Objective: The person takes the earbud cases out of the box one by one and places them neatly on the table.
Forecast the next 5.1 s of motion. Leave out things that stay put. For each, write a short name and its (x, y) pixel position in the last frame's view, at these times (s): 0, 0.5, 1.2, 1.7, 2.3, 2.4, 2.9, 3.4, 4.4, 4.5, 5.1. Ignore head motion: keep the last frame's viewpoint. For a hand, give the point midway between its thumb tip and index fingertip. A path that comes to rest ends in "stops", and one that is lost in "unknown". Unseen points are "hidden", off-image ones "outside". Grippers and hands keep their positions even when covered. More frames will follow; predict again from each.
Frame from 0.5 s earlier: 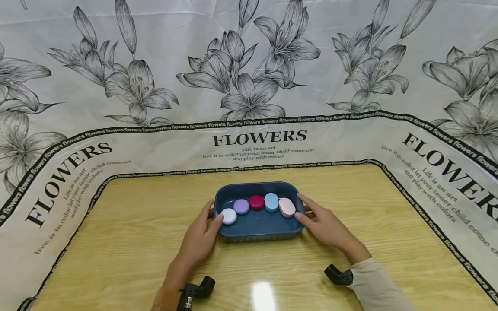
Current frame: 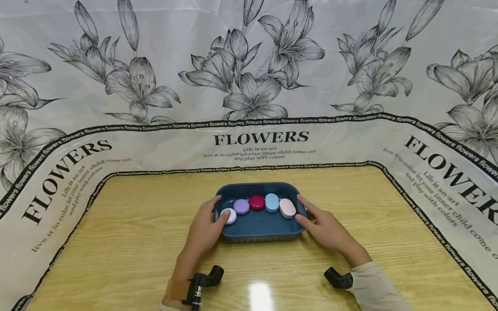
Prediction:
right hand: (304, 205) (304, 205) (304, 203) (306, 196) (297, 191) (296, 191) (289, 192) (286, 191) (284, 193) (284, 195) (285, 198)

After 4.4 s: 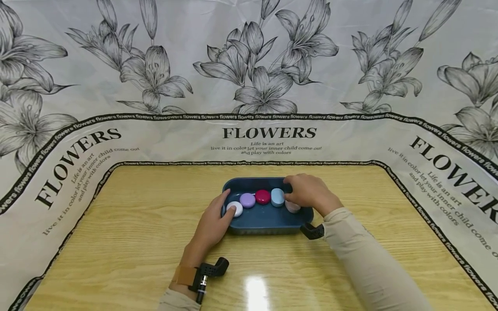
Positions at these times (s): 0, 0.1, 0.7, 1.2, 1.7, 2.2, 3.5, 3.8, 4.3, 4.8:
right hand: (291, 189) (290, 190) (292, 193) (291, 197) (297, 204) (297, 204) (295, 205) (295, 204) (298, 204) (298, 201)

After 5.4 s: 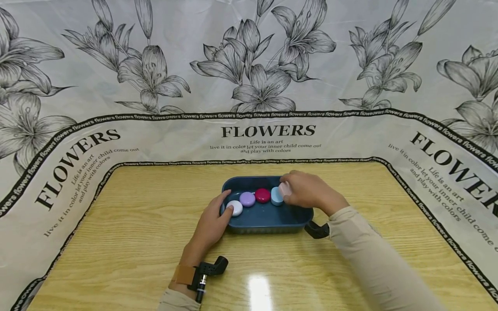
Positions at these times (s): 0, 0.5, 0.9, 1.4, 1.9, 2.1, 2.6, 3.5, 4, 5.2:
pale pink earbud case: (285, 189) (286, 183) (287, 183) (288, 184) (291, 185) (293, 185) (294, 185) (305, 183) (313, 182) (326, 185)
right hand: (291, 189) (290, 181) (292, 181) (292, 182) (297, 182) (299, 183) (298, 183) (313, 180) (320, 182) (333, 182)

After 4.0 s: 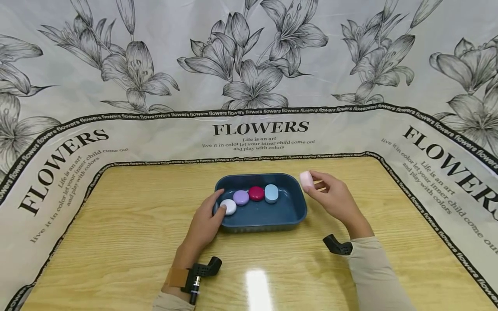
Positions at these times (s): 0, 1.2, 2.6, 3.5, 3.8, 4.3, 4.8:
pale pink earbud case: (307, 180) (320, 182) (319, 185) stops
right hand: (314, 179) (326, 179) (324, 184) (325, 185) (326, 185) (328, 182) (330, 183)

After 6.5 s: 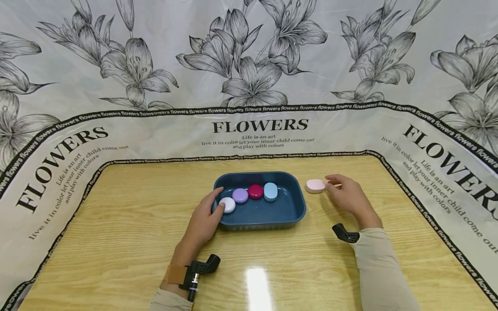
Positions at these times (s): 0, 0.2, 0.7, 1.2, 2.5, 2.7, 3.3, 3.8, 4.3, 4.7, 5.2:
right hand: (333, 180) (332, 179) (329, 177) (320, 179) (302, 183) (299, 183) (290, 180) (284, 180) (280, 180) (277, 181) (274, 184)

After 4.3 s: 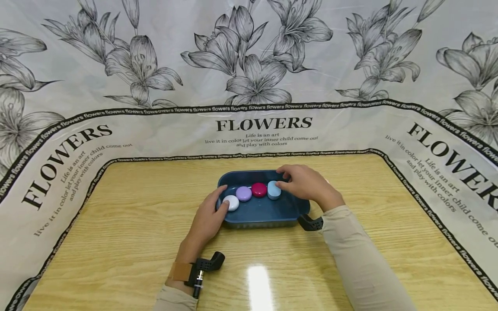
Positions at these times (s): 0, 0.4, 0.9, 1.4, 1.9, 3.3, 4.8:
right hand: (284, 179) (281, 179) (278, 182) (275, 183) (275, 187) stops

